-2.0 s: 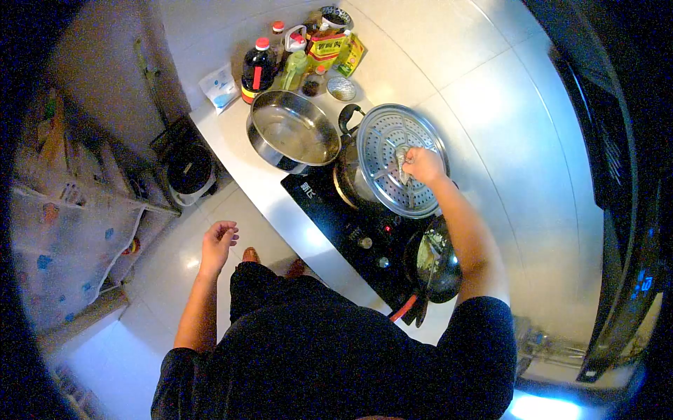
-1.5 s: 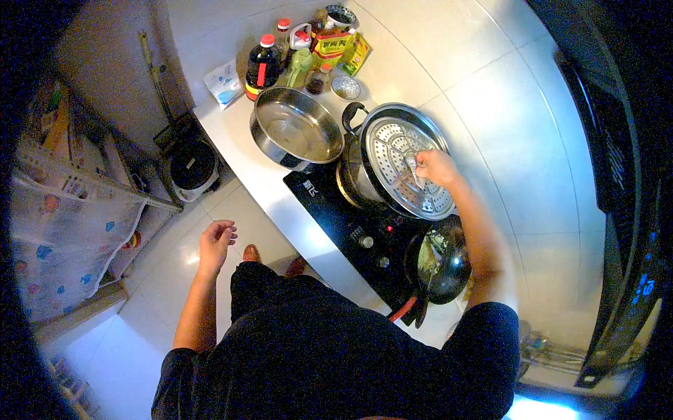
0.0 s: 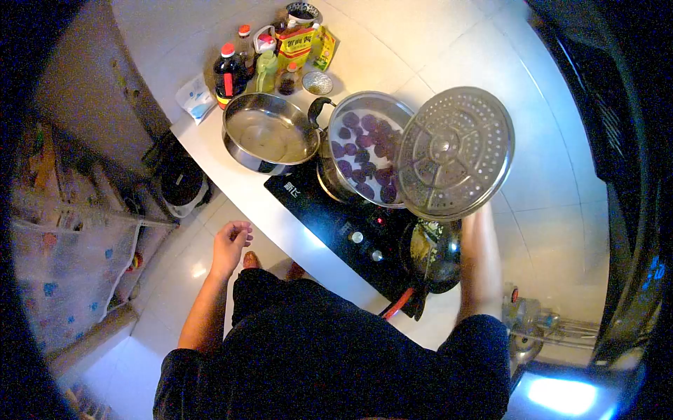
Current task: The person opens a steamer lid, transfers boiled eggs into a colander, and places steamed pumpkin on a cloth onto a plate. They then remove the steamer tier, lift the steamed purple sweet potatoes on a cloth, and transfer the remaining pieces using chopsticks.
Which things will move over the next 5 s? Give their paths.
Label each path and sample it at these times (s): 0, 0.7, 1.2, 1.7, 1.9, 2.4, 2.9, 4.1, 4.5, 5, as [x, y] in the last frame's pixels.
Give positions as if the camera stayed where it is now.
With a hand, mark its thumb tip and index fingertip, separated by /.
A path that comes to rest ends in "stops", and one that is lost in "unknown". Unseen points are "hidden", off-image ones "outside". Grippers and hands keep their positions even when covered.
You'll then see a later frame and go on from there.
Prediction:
perforated metal steamer plate: [454, 153] [502, 156] [495, 201] [492, 305] [484, 369] outside outside outside [446, 404] [440, 388]
left hand: [245, 231]/[248, 227] [270, 227]/[273, 222] [264, 221]/[268, 217] [283, 254]/[288, 252] [308, 302]/[313, 302] [376, 391]/[378, 389] [427, 399]/[425, 399] [450, 404]/[449, 403] [453, 393]/[452, 392] [455, 387]/[454, 386]
right hand: [465, 148]/[452, 143] [514, 168]/[513, 153] [505, 219]/[504, 208] [493, 323]/[498, 309] [480, 382]/[491, 371] outside outside outside [445, 406]/[447, 403] [437, 393]/[436, 391]

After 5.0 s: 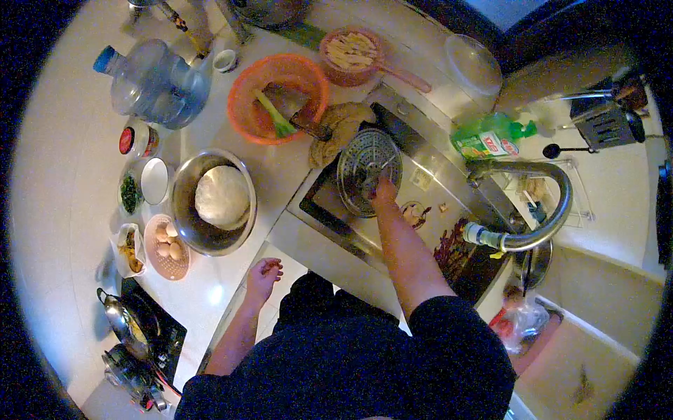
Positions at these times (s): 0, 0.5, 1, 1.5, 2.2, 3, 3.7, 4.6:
perforated metal steamer plate: [369, 172] [379, 186] [379, 186] [379, 186] [379, 186] [379, 186] [379, 186] hidden
small grey cloth: [370, 187] [407, 242] [445, 275] hidden hidden hidden hidden [279, 368]
pair of dark chopsticks: [530, 270] [530, 270] [530, 270] [530, 270] [506, 302] [490, 310] [497, 323] hidden
left hand: [276, 268]/[279, 262] [315, 262]/[318, 256] [388, 286]/[391, 282] [414, 306]/[416, 301] [497, 279]/[495, 273] [521, 257]/[517, 253] [518, 272]/[515, 270] [267, 386]/[267, 382]
right hand: [382, 176]/[378, 176] [414, 238]/[411, 237] [447, 291]/[447, 287] [547, 285]/[549, 285] [499, 325]/[498, 325] [507, 326]/[512, 323] [534, 333]/[537, 330] [272, 365]/[267, 361]

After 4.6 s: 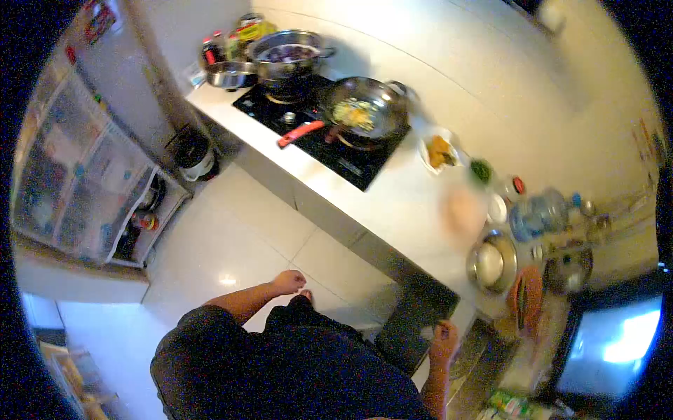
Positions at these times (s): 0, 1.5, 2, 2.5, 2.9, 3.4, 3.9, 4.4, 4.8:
small grey cloth: [428, 333] [287, 204] [240, 79] [227, 65] [267, 45] [274, 57] [280, 67] [289, 49] hidden
left hand: [303, 284]/[304, 284] [223, 99]/[225, 100] [234, 83]/[247, 78] [217, 75]/[226, 72] [206, 75]/[208, 73] [210, 100]/[213, 99] [213, 97]/[216, 95] [213, 81]/[216, 79] [256, 36]/[258, 36]
right hand: [438, 329]/[442, 324] [297, 191]/[302, 196] [255, 61]/[253, 72] [245, 55]/[241, 55] [259, 45]/[260, 46] [275, 57]/[276, 57] [280, 66]/[283, 65] [291, 44]/[294, 44] [286, 46]/[290, 46]

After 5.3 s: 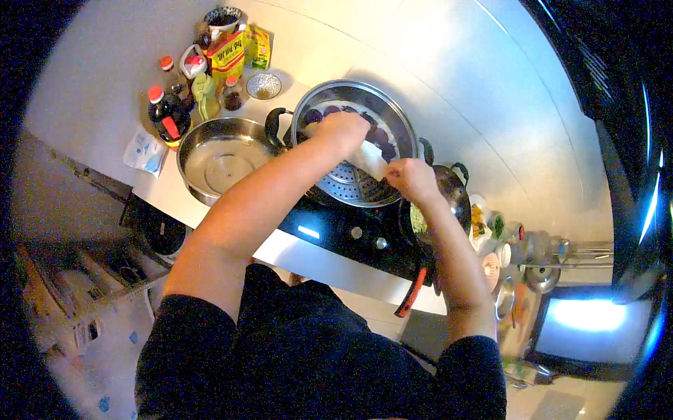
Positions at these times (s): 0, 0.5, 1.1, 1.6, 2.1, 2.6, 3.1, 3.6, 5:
small grey cloth: hidden hidden [419, 173] [439, 345] [376, 332] [364, 300] hidden hidden [371, 395]
white steamer cloth with purple sweet potato slices: [364, 142] [354, 134] [351, 137] [355, 144] [345, 120] [329, 121] hidden hidden [355, 136]
dark cabinet door: hidden hidden hidden hidden [388, 305] [377, 294] [383, 320] [390, 320] [390, 320]
left hand: [356, 135]/[354, 134] [368, 170]/[373, 165] [349, 151]/[347, 149] [353, 160]/[352, 154] [345, 144]/[341, 140] [350, 144]/[353, 139] [363, 135]/[359, 135] [364, 141]/[362, 141] [368, 154]/[367, 148]
right hand: [389, 176]/[392, 176] [374, 171]/[374, 167] [422, 144]/[423, 144] [452, 360]/[451, 352] [387, 331]/[384, 328] [378, 293]/[374, 285] [381, 349]/[380, 352] [393, 317]/[390, 318] [384, 400]/[381, 398]

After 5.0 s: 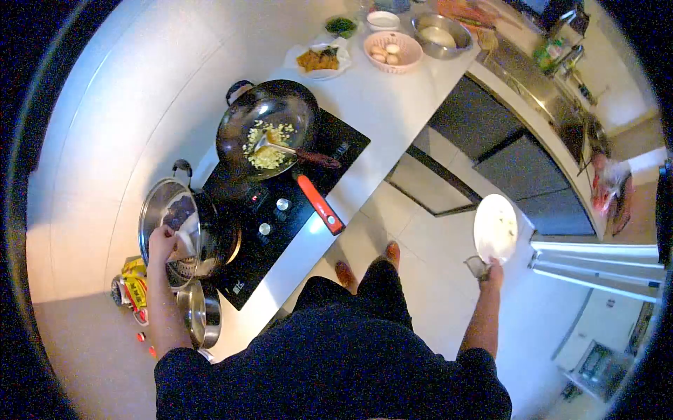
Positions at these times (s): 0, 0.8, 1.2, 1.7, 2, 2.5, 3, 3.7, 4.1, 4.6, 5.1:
small grey cloth: [476, 268] [394, 133] [399, 125] [201, 201] [197, 209] [192, 222] [188, 233] [184, 241] hidden hidden hidden
white steamer cloth with purple sweet potato slices: [181, 220] [175, 228] [173, 235] [159, 257] [155, 265] [167, 247] [160, 258] [163, 255] [172, 245] [160, 264] [161, 266]
empty white plate: [495, 229] [382, 107] [373, 104] [264, 183] stops
left hand: [173, 237]/[169, 237] [173, 238]/[175, 235] [171, 247]/[168, 247] [168, 262]/[168, 258] [164, 264]/[166, 261] [167, 264]/[170, 261] [159, 252]/[160, 245] [167, 240]/[173, 239] [167, 250]/[174, 247] [160, 257]/[166, 254] [158, 260]/[162, 257]
right hand: [492, 257]/[489, 256] [394, 123]/[390, 127] [399, 116]/[403, 114] [173, 200]/[180, 193] [188, 194]/[190, 182] [182, 197]/[184, 193] [169, 232]/[168, 230] [168, 242]/[167, 235] [167, 213]/[169, 201] [160, 242]/[159, 241] [173, 245]/[169, 243]

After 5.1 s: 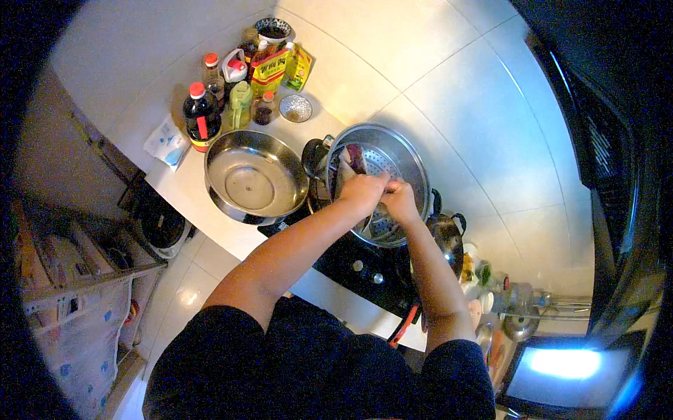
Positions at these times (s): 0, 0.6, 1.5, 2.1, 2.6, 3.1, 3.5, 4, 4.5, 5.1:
small grey cloth: hidden [403, 162] [394, 200] [380, 219] [378, 226] [382, 226] [384, 226] [387, 225] [388, 233] [381, 228]
white steamer cloth with purple sweet potato slices: [352, 168] [349, 173] [371, 200] [369, 206] [369, 213] [370, 214] [370, 214] [370, 213] [373, 207] [372, 213]
left hand: [379, 187]/[376, 189] [374, 197]/[373, 197] [384, 188]/[385, 184] [379, 193]/[378, 192] [379, 198]/[379, 196] [375, 205]/[376, 200] [372, 203]/[374, 199] [369, 201]/[375, 197] [368, 193]/[369, 187] [382, 205]/[384, 193]
right hand: [379, 197]/[379, 189] [411, 142]/[408, 145] [403, 188]/[404, 187] [384, 201]/[389, 198] [379, 210]/[384, 204] [376, 208]/[381, 208] [378, 208]/[386, 207] [393, 202]/[395, 199] [394, 212]/[392, 211] [386, 206]/[386, 205]

